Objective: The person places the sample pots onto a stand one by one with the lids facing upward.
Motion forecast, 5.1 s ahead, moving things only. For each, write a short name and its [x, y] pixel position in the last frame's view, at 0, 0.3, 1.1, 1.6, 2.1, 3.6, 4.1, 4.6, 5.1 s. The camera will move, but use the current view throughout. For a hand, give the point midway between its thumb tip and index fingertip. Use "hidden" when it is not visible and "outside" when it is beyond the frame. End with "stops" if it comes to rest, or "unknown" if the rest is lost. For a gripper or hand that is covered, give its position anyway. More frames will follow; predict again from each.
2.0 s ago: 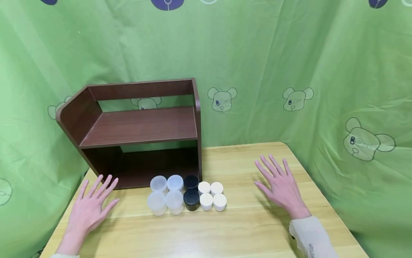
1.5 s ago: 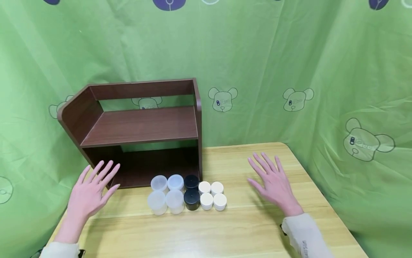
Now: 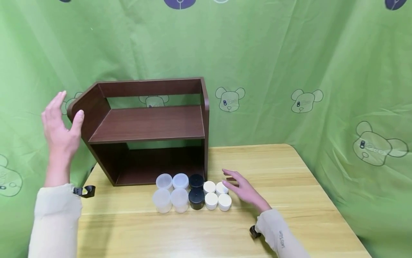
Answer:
small white lidded pot: [221, 188] [221, 188] [221, 188] [222, 188] [222, 187] [222, 179] [221, 168] [212, 161] [192, 153]
left hand: [86, 102] [90, 105] [95, 112] stops
right hand: [233, 175] [231, 179] [230, 184] [230, 183] [230, 183] [230, 175] [230, 164] [220, 158] [201, 151]

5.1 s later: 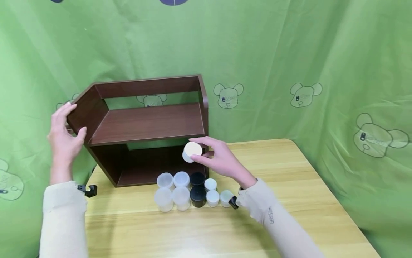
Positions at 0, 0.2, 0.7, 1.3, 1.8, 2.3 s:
small white lidded pot: [192, 152] [183, 148] [167, 133] [150, 123] [143, 121] [136, 118]
right hand: [201, 149] [191, 145] [175, 130] [158, 119] [151, 117] [145, 114]

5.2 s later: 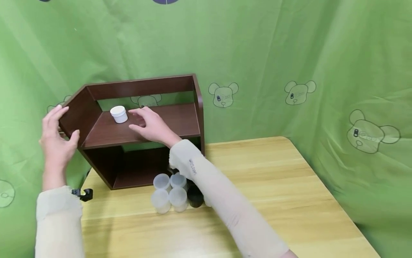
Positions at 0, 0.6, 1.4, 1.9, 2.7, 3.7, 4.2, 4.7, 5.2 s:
small white lidded pot: hidden [223, 199] [223, 199] [223, 199] [223, 197] [224, 197] [227, 193] [224, 188] [217, 179]
right hand: [141, 120] [168, 144] [218, 167] [229, 180] [229, 194] [230, 195] [233, 192] [230, 187] [223, 178]

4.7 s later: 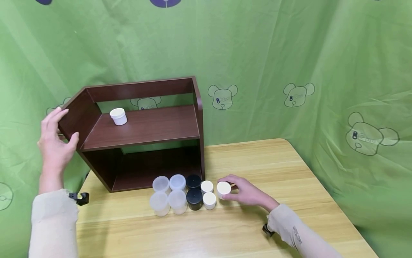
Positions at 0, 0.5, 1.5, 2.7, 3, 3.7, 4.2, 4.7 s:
small white lidded pot: [223, 190] [216, 181] [175, 162] [144, 127] [140, 128] [127, 128] [117, 128] [114, 125]
right hand: [229, 189] [222, 181] [181, 161] [151, 124] [148, 125] [135, 125] [127, 125] [125, 123]

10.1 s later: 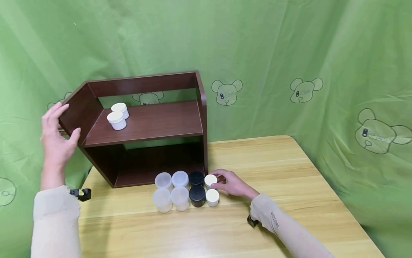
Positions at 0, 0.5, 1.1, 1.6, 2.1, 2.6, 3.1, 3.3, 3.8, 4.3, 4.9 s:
small white lidded pot: [210, 181] [212, 180] [211, 177] [202, 171] [188, 163] [174, 152] [158, 134] [155, 128] [148, 123] [145, 119] [140, 115]
right hand: [221, 179] [222, 177] [220, 174] [211, 169] [198, 161] [184, 149] [169, 132] [165, 126] [158, 121] [155, 116] [150, 112]

